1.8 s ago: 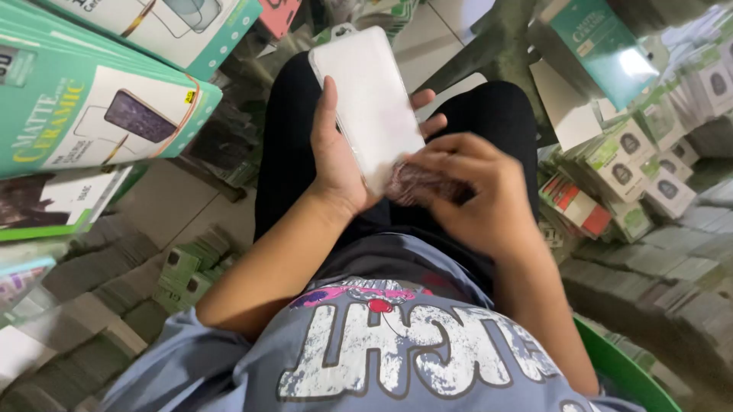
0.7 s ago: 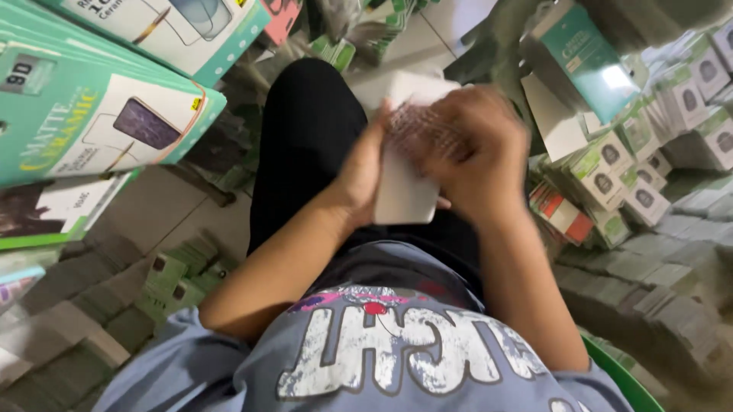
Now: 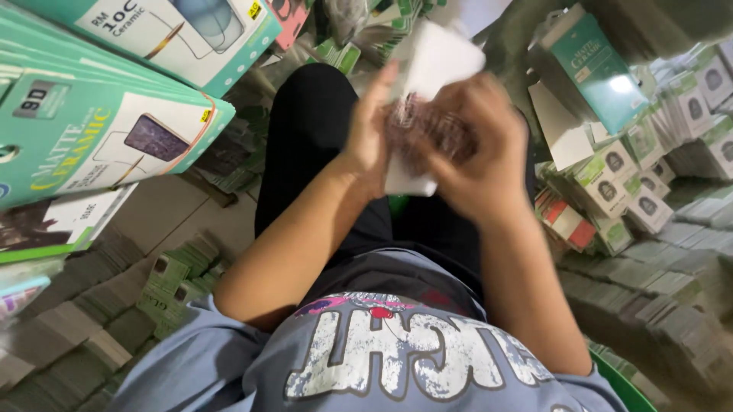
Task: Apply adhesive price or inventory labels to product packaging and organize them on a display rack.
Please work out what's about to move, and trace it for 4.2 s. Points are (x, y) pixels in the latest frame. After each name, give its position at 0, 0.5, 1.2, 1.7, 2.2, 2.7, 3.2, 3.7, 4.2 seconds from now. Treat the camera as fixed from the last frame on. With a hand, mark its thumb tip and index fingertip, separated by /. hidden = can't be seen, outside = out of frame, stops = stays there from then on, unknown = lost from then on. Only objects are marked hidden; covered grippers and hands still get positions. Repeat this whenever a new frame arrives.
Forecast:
white and green tempered glass package: (426, 105) (380, 126) (398, 150) (438, 171) (431, 175) (422, 152) (416, 144) (415, 163) (421, 181)
red and white checkered cloth: (433, 130) (460, 159) (435, 144) (494, 137) (469, 149) (458, 126) (490, 139) (480, 131) (497, 116)
left hand: (388, 74)/(441, 74) (370, 115)/(371, 84) (381, 110)/(414, 115) (430, 192)/(441, 140) (432, 192)/(450, 148) (426, 169)/(435, 115) (406, 148)/(425, 118) (425, 153)/(407, 157) (435, 172)/(430, 166)
right hand: (417, 139)/(436, 115) (450, 157)/(469, 133) (442, 145)/(432, 122) (481, 131)/(493, 101) (437, 131)/(448, 125) (466, 97)/(473, 123) (491, 123)/(502, 117) (485, 105)/(498, 105) (477, 94)/(487, 103)

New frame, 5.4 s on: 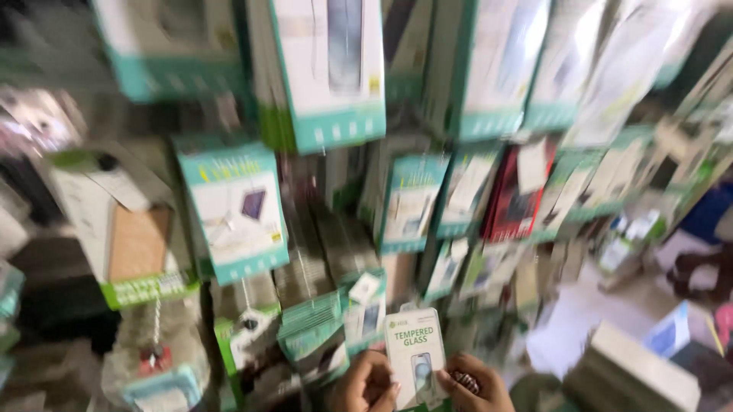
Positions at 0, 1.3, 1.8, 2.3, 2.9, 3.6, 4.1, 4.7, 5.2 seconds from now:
white and green tempered glass package: (417, 357) (370, 194) hidden hidden hidden hidden hidden hidden hidden
red and white checkered cloth: (464, 381) (412, 235) (566, 326) (560, 395) (562, 388) (571, 408) (539, 398) (480, 401) (470, 400)
small white handwritten label: (462, 409) (462, 409) (462, 409) (462, 409) (462, 409) (449, 394) (450, 386) (454, 366) (416, 339)
left hand: (393, 392)/(388, 377) (353, 235)/(358, 203) (444, 307)/(440, 275) (472, 392)/(462, 392) outside outside (475, 367)/(473, 366) (456, 384)/(454, 376) (421, 341)/(418, 344)
right hand: (441, 377)/(447, 384) (395, 232)/(405, 217) (534, 309)/(532, 290) (548, 379)/(546, 374) (552, 376)/(542, 388) (551, 404)/(548, 396) (522, 379)/(521, 381) (459, 382)/(467, 381) (451, 383)/(456, 383)

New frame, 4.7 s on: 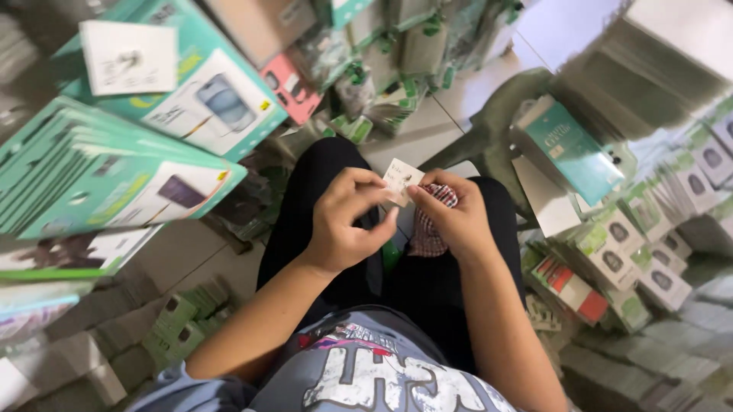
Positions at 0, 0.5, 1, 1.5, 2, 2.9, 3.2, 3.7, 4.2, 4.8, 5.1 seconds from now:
red and white checkered cloth: (432, 220) (423, 210) (427, 179) (445, 166) (446, 177) (397, 30) outside outside outside stops
small white handwritten label: (401, 181) (329, 139) (395, 98) (419, 113) (409, 131) outside outside outside hidden hidden hidden
left hand: (398, 209)/(396, 200) (353, 144)/(350, 148) (408, 119)/(390, 131) (329, 27)/outside outside outside outside outside outside outside outside
right hand: (408, 196)/(419, 195) (401, 190)/(407, 189) (412, 157)/(412, 144) (442, 135)/(442, 136) (439, 151)/(441, 150) outside outside outside outside outside outside

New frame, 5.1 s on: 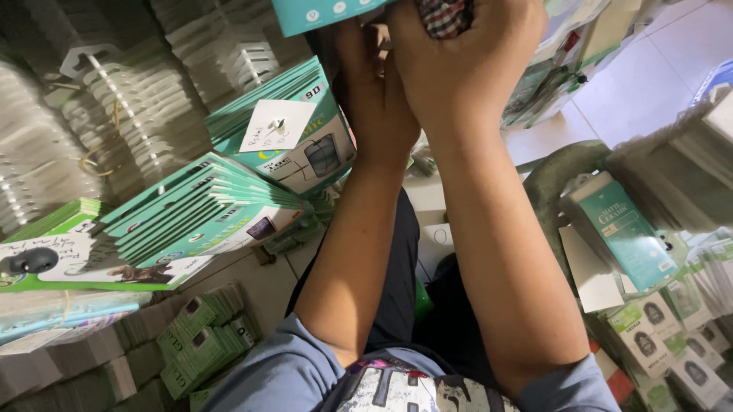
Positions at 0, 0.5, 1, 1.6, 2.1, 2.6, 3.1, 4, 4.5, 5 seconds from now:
red and white checkered cloth: (443, 16) (446, 28) (443, 35) (475, 42) (517, 117) (514, 59) (455, 39) (427, 53) (406, 76) (436, 83)
small white handwritten label: hidden hidden hidden hidden (474, 81) (449, 36) (403, 24) hidden hidden hidden
left hand: (397, 47)/outside (384, 41)/(378, 3) (389, 46)/(376, 17) (408, 50)/(373, 3) (393, 19)/outside (398, 28)/outside (408, 29)/outside (381, 50)/(356, 14) (421, 154)/(385, 102) (440, 181)/(431, 137)
right hand: outside (412, 12)/outside (401, 15)/outside (430, 12)/(451, 16) (490, 93)/(503, 75) (481, 48)/(478, 13) (420, 38)/(440, 5) (387, 39)/(404, 13) (389, 66)/(397, 4) (413, 80)/outside

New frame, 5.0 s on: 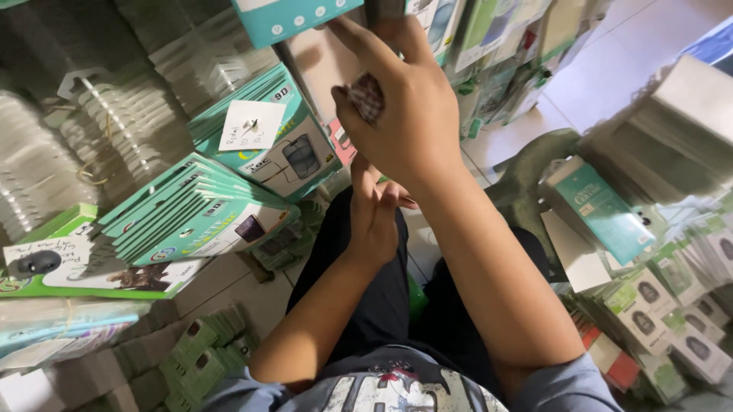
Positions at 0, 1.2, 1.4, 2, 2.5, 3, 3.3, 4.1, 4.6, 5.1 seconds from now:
red and white checkered cloth: (365, 97) (576, 259) (600, 271) (620, 278) (516, 325) (450, 279) (440, 272) (431, 304) (474, 281) (470, 288)
teal matte ceramic screen protector package: (604, 213) (604, 213) (604, 213) (618, 212) (487, 235) (429, 226) (436, 249) (438, 270) (452, 287) (451, 293)
left hand: (394, 187)/(382, 146) (498, 207)/(516, 206) (529, 201)/(541, 193) (565, 191)/(565, 165) (509, 295)/(511, 200) (397, 212)/(460, 224) (409, 234)/(452, 244) (405, 245)/(443, 270) (430, 262)/(462, 278) (441, 267)/(469, 290)
right hand: (346, 97)/(337, 24) (585, 219)/(594, 230) (617, 240)/(653, 244) (631, 256)/(662, 252) (508, 281)/(511, 269) (420, 282)/(449, 258) (428, 276)/(432, 252) (416, 305)/(419, 293) (463, 276)/(475, 255) (454, 273)/(466, 254)

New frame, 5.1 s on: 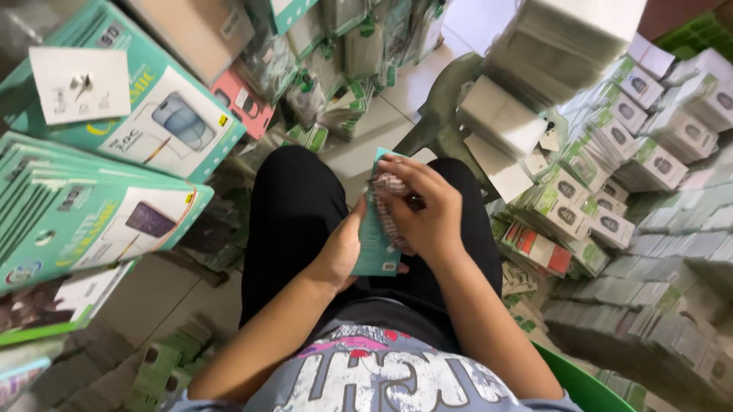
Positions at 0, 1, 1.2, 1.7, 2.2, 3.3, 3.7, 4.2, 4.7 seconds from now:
red and white checkered cloth: (393, 203) (355, 227) (357, 210) (395, 202) (436, 202) (438, 192) (384, 241) (267, 153) hidden
teal matte ceramic screen protector package: (380, 214) (331, 190) (358, 202) (375, 227) (410, 232) (401, 225) (337, 210) (71, 159) hidden
left hand: (365, 192)/(400, 209) (294, 177)/(340, 167) (324, 182)/(368, 189) (356, 199)/(377, 198) (402, 242)/(416, 224) (400, 233)/(403, 200) (338, 212)/(343, 189) outside/(62, 134) unknown
right hand: (377, 193)/(380, 169) (354, 249)/(337, 209) (362, 227)/(363, 218) (393, 199)/(384, 187) (457, 169)/(427, 196) (422, 174)/(433, 182) (362, 252)/(365, 200) (238, 180)/(193, 53) unknown

